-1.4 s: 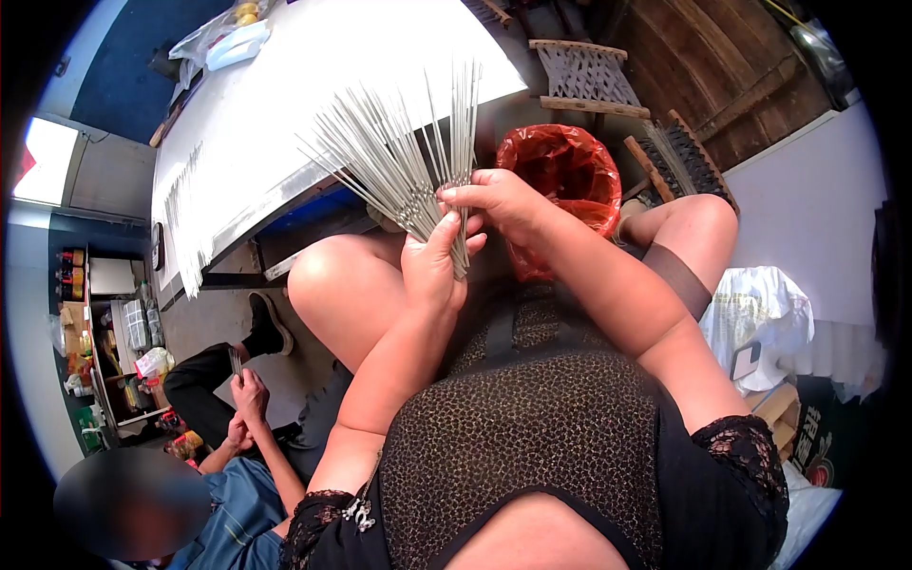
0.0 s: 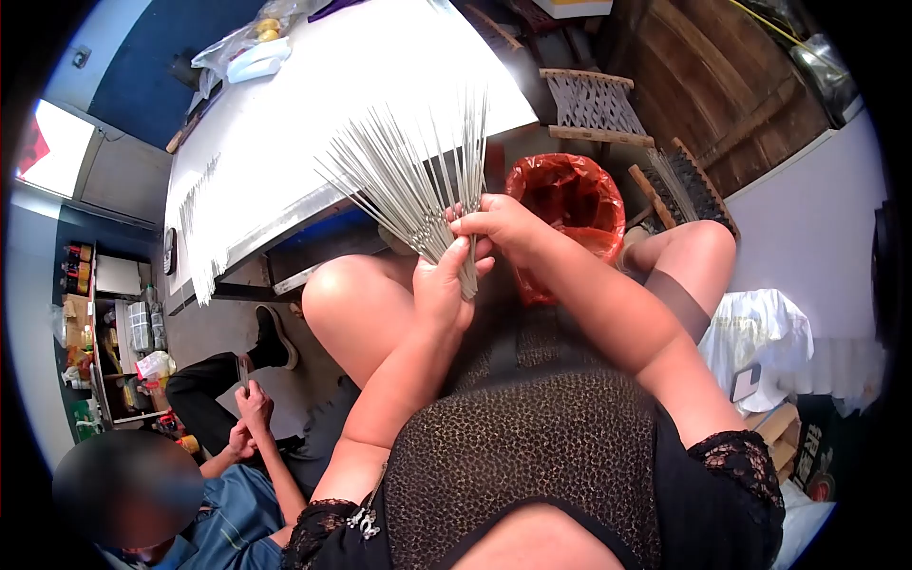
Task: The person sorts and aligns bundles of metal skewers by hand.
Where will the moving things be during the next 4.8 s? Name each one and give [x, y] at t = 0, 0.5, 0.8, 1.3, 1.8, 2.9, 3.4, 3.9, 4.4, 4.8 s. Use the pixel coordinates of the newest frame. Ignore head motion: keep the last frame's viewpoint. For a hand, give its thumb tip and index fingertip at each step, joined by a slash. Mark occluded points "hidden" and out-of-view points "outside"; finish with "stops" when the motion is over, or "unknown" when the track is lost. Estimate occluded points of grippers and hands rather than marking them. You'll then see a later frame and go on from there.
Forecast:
bundle of metal skewers: [435, 204] [419, 182] [413, 186] [411, 187] [407, 187] [411, 190] [422, 191] stops
left hand: [463, 239]/[458, 217] [450, 200]/[450, 192] [446, 206]/[448, 197] [428, 202]/[449, 193] [409, 202]/[447, 191] [430, 206]/[446, 196] [448, 213]/[454, 202] [443, 211]/[453, 199] stops
right hand: [456, 225]/[449, 219] [446, 177]/[441, 195] [473, 194]/[458, 215] [477, 199]/[460, 217] [478, 198]/[460, 218] [477, 221]/[478, 247] [440, 195]/[439, 198] [445, 192]/[444, 193] [442, 194]/[438, 198] [447, 191]/[446, 195]

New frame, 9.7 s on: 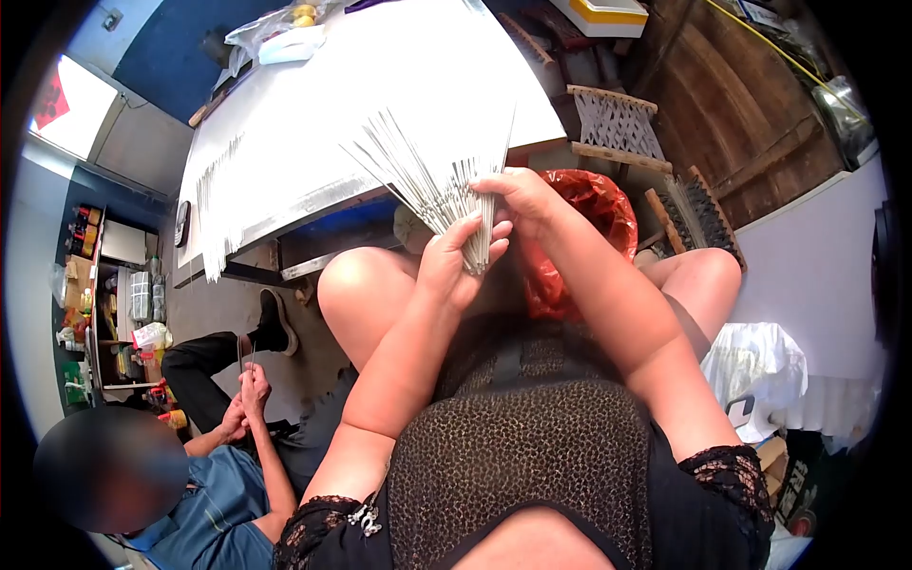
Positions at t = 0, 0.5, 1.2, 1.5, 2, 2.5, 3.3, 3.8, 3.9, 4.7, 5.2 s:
bundle of metal skewers: [452, 191] [449, 193] [450, 196] [449, 194] [449, 193] [449, 192] [448, 193] [552, 206] [589, 200] [640, 226] [635, 237]
left hand: [475, 217]/[483, 205] [480, 221]/[486, 211] [477, 220]/[483, 211] [473, 215]/[479, 208] [472, 218]/[474, 213] [466, 212]/[479, 206] [470, 212]/[484, 210] [553, 281]/[559, 287] [576, 283]/[575, 301] [591, 280]/[590, 273] [585, 291]/[583, 278]
right hand: [476, 179]/[466, 180] [468, 195]/[457, 195] [475, 197]/[467, 196] [477, 195]/[468, 194] [476, 183]/[468, 183] [471, 193]/[466, 193] [472, 192]/[470, 201] [565, 219]/[527, 206] [591, 225]/[552, 197] [602, 244]/[596, 235] [596, 253]/[588, 247]

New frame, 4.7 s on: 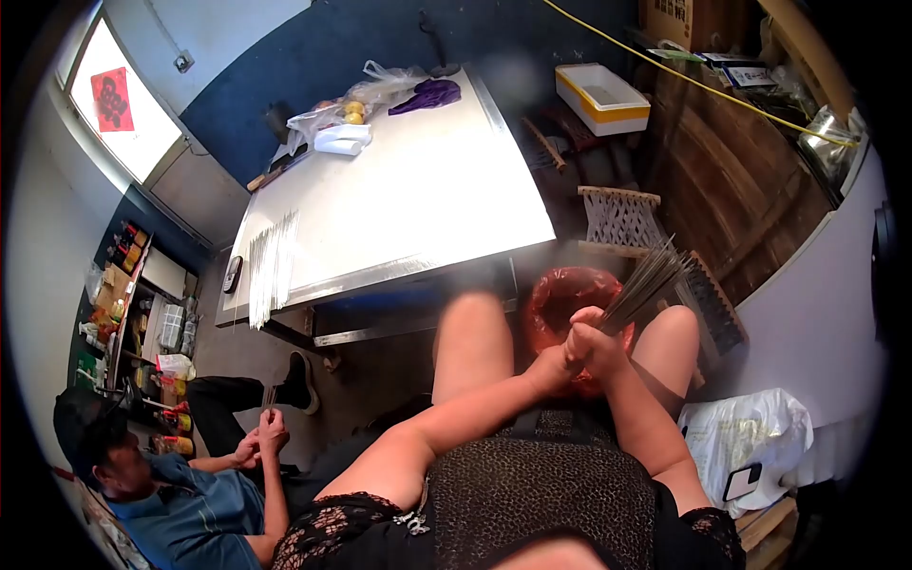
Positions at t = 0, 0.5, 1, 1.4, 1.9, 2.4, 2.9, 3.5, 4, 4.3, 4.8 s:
bundle of metal skewers: [620, 311] [612, 320] [594, 335] [602, 329] [600, 327] [597, 327] [594, 333] [517, 139] [494, 145] [512, 148] [506, 157]
left hand: [580, 361]/[581, 356] [573, 370]/[572, 359] [567, 387]/[569, 373] [561, 383]/[563, 377] [558, 383]/[560, 377] [560, 385]/[562, 375] [557, 384]/[559, 377] [533, 196]/[531, 183] [528, 200]/[524, 184] [533, 203]/[526, 182] [536, 208]/[525, 189]
right hand: [579, 327]/[573, 319] [569, 333]/[562, 328] [558, 352]/[554, 347] [566, 343]/[561, 338] [560, 342]/[555, 336] [559, 343]/[555, 337] [559, 346]/[554, 340] [483, 153]/[482, 152] [476, 162]/[477, 161] [486, 163]/[487, 161] [482, 168]/[483, 165]

